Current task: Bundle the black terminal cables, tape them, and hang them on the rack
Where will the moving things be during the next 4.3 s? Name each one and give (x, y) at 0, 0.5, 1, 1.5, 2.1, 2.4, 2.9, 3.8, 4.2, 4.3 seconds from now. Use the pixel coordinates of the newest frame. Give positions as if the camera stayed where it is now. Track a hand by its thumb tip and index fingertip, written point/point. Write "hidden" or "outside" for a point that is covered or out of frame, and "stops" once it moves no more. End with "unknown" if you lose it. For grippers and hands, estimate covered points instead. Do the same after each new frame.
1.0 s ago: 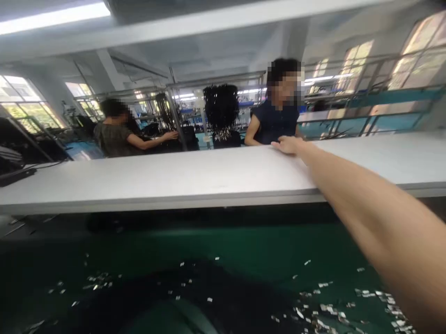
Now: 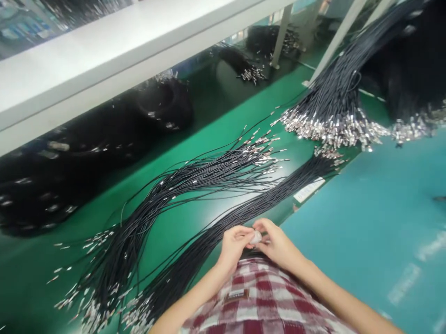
bundle of black terminal cables: (226, 224) (226, 224) (226, 224) (226, 224) (226, 224) (244, 212) (244, 224) (248, 218) (250, 222) (252, 228)
small roll of clear tape: (256, 238) (258, 230) (258, 225) (260, 233) (260, 226) (252, 224) (254, 226) (260, 230) (260, 226) hidden
left hand: (259, 235)/(255, 234) (251, 217)/(248, 221) (252, 221)/(252, 226) (253, 212)/(246, 211) (247, 218)/(244, 220) (242, 212)/(245, 214) (248, 218)/(243, 217) (249, 211)/(244, 215) (253, 216)/(246, 218) (255, 222)/(251, 226)
right hand: (256, 242)/(253, 230) (252, 234)/(257, 226) (253, 228)/(255, 219) (254, 223)/(257, 231) (250, 229)/(254, 231) (245, 223)/(248, 227) (248, 229)/(249, 226) (254, 223)/(251, 231) (251, 232)/(252, 231) (253, 232)/(252, 227)

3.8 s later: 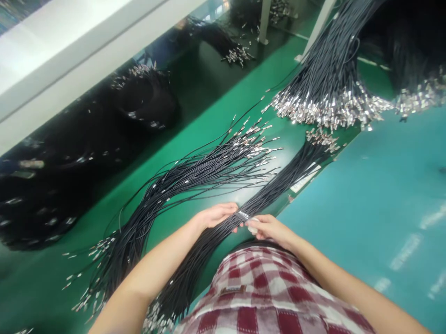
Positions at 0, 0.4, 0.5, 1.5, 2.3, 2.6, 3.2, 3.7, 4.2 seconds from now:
bundle of black terminal cables: (240, 216) (242, 220) (244, 226) (252, 229) (252, 228) (249, 228) (254, 227) (255, 228) (261, 221)
small roll of clear tape: (252, 227) (253, 223) hidden hidden (265, 240) (256, 238) (250, 228) (245, 219) (259, 229)
left hand: (239, 210)/(236, 213) (245, 215)/(238, 216) (247, 220)/(244, 223) (256, 229)/(246, 220) (247, 225)/(254, 227) (250, 229)/(256, 231) (255, 232)/(257, 235) (248, 222)/(252, 221) (263, 233)/(261, 222)
right hand: (246, 222)/(244, 228) (243, 229)/(246, 228) (246, 229)/(246, 224) (244, 232)/(249, 231) (262, 242)/(262, 238) (256, 244)/(256, 236) (257, 215)/(258, 223) (255, 220)/(255, 220) (259, 208)/(253, 223)

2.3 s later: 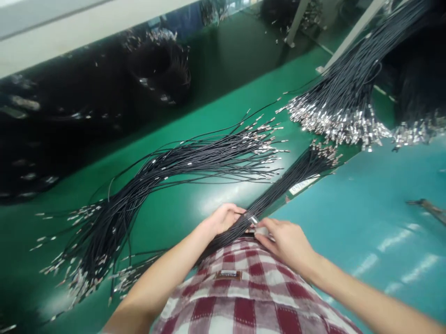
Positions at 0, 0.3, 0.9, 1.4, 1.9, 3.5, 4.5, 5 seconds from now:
bundle of black terminal cables: (249, 218) (244, 219) (249, 219) (252, 218) (259, 213) (248, 220) (260, 223) (245, 219)
small roll of clear tape: (261, 230) (252, 228) (248, 217) (245, 208) (258, 219) hidden (254, 221) (261, 228)
left hand: (245, 214)/(251, 217) (245, 219)/(250, 222) (249, 223)/(250, 226) (249, 210)/(250, 211) (262, 223)/(260, 213) (250, 216)/(252, 222) (258, 230)/(253, 217) (251, 209)/(252, 224)
right hand: (257, 232)/(258, 228) (250, 233)/(251, 226) (256, 207)/(255, 215) (254, 210)/(253, 211) (259, 200)/(250, 213) (257, 216)/(256, 211) (262, 219)/(261, 218) (258, 232)/(260, 232)

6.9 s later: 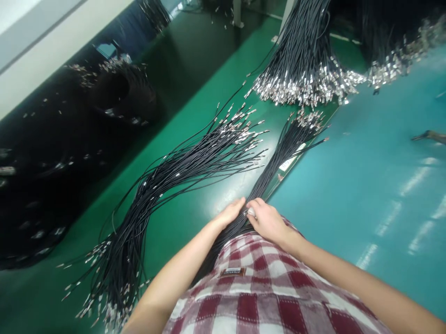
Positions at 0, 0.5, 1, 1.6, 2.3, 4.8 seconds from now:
bundle of black terminal cables: (244, 213) (245, 216) (231, 198) (199, 217) (199, 217) outside
small roll of clear tape: (251, 212) (261, 212) (273, 212) (215, 192) (195, 174) hidden
left hand: (245, 196)/(246, 204) (259, 209)/(251, 212) (243, 199)/(236, 204) (220, 196)/(216, 181) (185, 173)/(197, 167) unknown
right hand: (250, 213)/(246, 208) (260, 220)/(253, 214) (265, 216)/(264, 219) (210, 182)/(218, 178) (193, 160)/(212, 161) outside

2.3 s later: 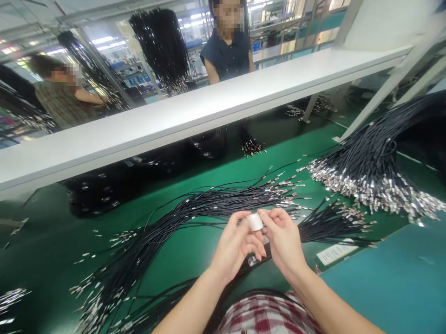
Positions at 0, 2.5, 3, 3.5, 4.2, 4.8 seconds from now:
bundle of black terminal cables: (254, 259) outside outside hidden hidden hidden
loose bunch of black terminal cables: (190, 208) (190, 208) (190, 208) (190, 208) (172, 209) (179, 209)
right hand: (261, 212)/(271, 218) outside outside (345, 228)/(340, 231) (252, 237)/(249, 236) (267, 241)/(263, 230)

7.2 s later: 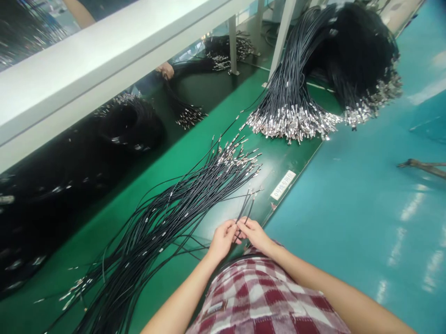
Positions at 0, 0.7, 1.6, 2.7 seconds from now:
small handful of black terminal cables: (236, 229) (218, 254) (230, 241) (236, 234)
left hand: (239, 225)/(240, 231) (160, 272)/(151, 282) (211, 198)/(210, 201) (223, 242)/(222, 249)
right hand: (237, 221)/(234, 228) (251, 207)/(259, 225) (252, 203)/(253, 215) (262, 202)/(251, 202)

